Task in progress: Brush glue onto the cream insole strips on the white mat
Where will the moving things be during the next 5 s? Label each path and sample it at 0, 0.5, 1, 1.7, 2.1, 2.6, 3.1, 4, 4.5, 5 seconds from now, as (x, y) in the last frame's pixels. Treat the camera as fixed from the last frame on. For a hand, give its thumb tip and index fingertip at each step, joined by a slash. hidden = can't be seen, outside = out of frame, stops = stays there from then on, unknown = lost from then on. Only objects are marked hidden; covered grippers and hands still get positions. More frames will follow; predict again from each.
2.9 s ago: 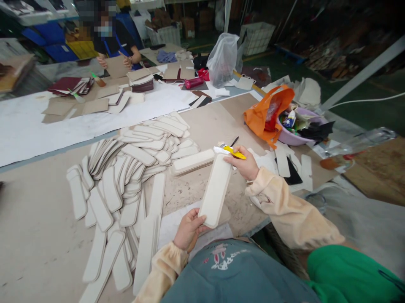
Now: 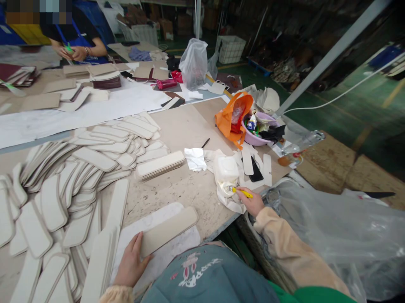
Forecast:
yellow-handled glue brush: (242, 193) (244, 200) (248, 201) (213, 221) (160, 245) (150, 247) (181, 229) (161, 249) (169, 246) (200, 226)
right hand: (239, 192)/(236, 190) (241, 202)/(236, 199) (244, 204)/(237, 199) (212, 223)/(212, 219) (159, 248)/(161, 246) (149, 251)/(151, 250) (179, 230)/(180, 230) (158, 253)/(159, 251) (167, 250)/(167, 249) (197, 230)/(197, 229)

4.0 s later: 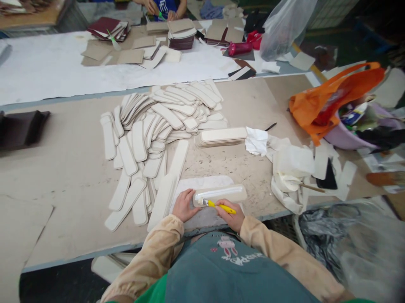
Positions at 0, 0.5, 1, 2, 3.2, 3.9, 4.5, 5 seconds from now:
yellow-handled glue brush: (219, 206) (225, 208) (256, 204) (233, 209) (223, 205) (246, 201) (247, 209) (239, 207)
right hand: (218, 208)/(216, 207) (223, 210)/(221, 209) (254, 206)/(251, 206) (232, 212)/(229, 209) (221, 206)/(219, 205) (245, 202)/(243, 201) (246, 211)/(242, 208) (238, 209)/(235, 207)

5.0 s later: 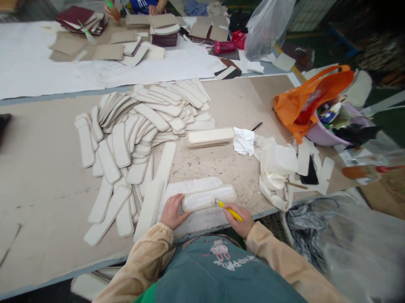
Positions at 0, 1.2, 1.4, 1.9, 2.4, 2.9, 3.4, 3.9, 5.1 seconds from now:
yellow-handled glue brush: (228, 210) (243, 197) (240, 199) (252, 203) (239, 189) (240, 187) stops
cream insole strip: (149, 210) (153, 201) (210, 220) (217, 216) (210, 198) (210, 198) (208, 198) (209, 198) (215, 197)
tan backing strip: (209, 198) (209, 198) (209, 198) (209, 198) hidden hidden hidden hidden (215, 193)
left hand: (189, 212)/(185, 195) (156, 215)/(155, 215) (197, 227)/(194, 230) (192, 223)/(189, 221) (186, 202)/(179, 199) (186, 201)/(182, 199) (186, 201)/(182, 198) (187, 201)/(182, 198) (198, 199)/(193, 198)
right hand: (227, 212)/(224, 210) (238, 206)/(236, 200) (234, 214)/(240, 210) (244, 211)/(251, 211) (233, 194)/(237, 194) (234, 193)/(236, 193) (234, 193)/(237, 191) (233, 194)/(237, 192) (233, 197)/(241, 192)

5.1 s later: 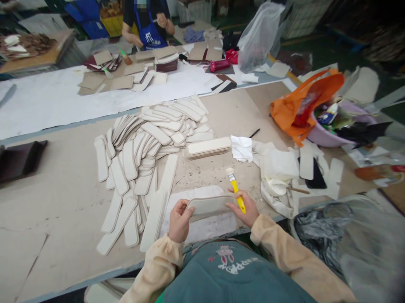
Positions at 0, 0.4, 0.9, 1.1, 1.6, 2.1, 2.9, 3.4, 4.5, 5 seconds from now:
yellow-handled glue brush: (237, 191) (229, 185) (241, 175) (245, 173) (247, 169) (251, 162) (252, 151) (253, 145) (249, 141) (248, 141)
cream insole strip: (211, 205) (208, 188) (214, 178) (207, 171) (202, 168) (208, 167) (210, 162) (210, 160) (213, 158) (215, 158)
left hand: (194, 207)/(190, 206) (200, 173)/(194, 172) (210, 164)/(205, 156) (198, 157)/(192, 149) (189, 154)/(181, 147) (191, 154)/(181, 149) (186, 157)/(184, 154) (189, 160)/(186, 154) (190, 156)/(186, 152) (193, 158)/(189, 154)
right hand: (229, 204)/(236, 199) (222, 198)/(231, 192) (232, 187)/(240, 180) (239, 186)/(246, 177) (241, 180)/(247, 172) (243, 169)/(249, 165) (243, 156)/(252, 154) (243, 149)/(252, 147) (238, 147)/(247, 143) (239, 146)/(248, 143)

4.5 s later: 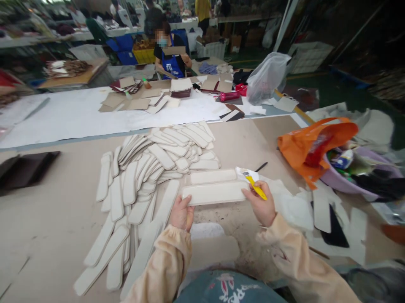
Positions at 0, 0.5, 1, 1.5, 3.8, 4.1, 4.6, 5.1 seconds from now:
yellow-handled glue brush: (255, 186) (254, 185) (244, 169) (233, 172) (200, 283) (233, 295) (247, 285) (199, 275)
cream insole strip: (215, 194) (217, 194) (213, 179) (206, 182) (212, 176) stops
left hand: (190, 195)/(187, 188) (194, 198)/(190, 191) (195, 180)/(188, 173) (184, 185)/(184, 182) outside outside (183, 276)/(179, 243) (184, 275)/(180, 245)
right hand: (243, 191)/(253, 187) (244, 190)/(254, 186) (234, 175)/(242, 172) (223, 180)/(233, 175) outside/(202, 293) outside/(232, 293) (249, 291)/(245, 282) (200, 281)/(198, 275)

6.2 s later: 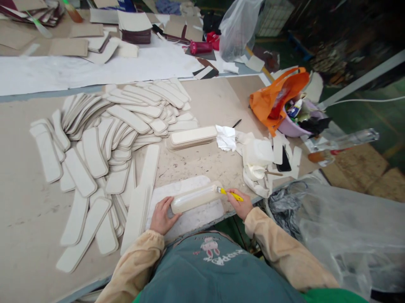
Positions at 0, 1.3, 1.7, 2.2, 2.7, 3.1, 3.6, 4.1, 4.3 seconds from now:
yellow-handled glue brush: (230, 194) (233, 199) (226, 199) (218, 206) (194, 214) (225, 197) (199, 213) (227, 200) (221, 200)
left hand: (179, 213)/(173, 198) (179, 213)/(174, 198) (179, 213)/(174, 198) (179, 213)/(174, 198) (180, 213)/(174, 198) (179, 213)/(174, 198) (180, 214)/(174, 198) (164, 214)/(152, 200) (140, 215)/(128, 211)
right hand: (228, 194)/(226, 194) (231, 200)/(229, 200) (226, 202)/(224, 200) (217, 209)/(213, 206) (194, 219)/(190, 216) (223, 199)/(221, 197) (201, 216)/(197, 213) (225, 203)/(224, 198) (219, 204)/(218, 199)

